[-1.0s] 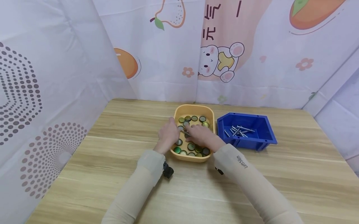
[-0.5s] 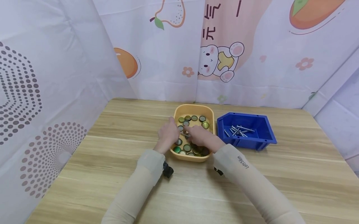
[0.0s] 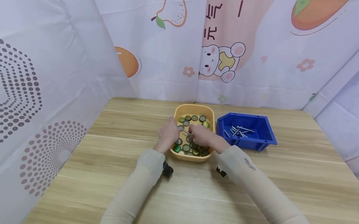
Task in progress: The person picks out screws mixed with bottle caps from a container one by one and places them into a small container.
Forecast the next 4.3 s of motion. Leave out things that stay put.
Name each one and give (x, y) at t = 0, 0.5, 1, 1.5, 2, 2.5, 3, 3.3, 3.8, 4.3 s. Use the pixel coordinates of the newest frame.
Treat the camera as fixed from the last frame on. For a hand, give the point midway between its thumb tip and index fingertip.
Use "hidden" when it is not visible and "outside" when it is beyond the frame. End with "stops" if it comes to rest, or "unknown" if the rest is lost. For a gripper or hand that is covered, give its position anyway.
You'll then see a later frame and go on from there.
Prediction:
long silver screw: (187, 133) (187, 129) (194, 120) (203, 115) (220, 111) (233, 113) (246, 122) hidden hidden hidden
right hand: (194, 136) (192, 133) (197, 123) (208, 119) (226, 115) (239, 117) (253, 125) (254, 128) (252, 126) (250, 123)

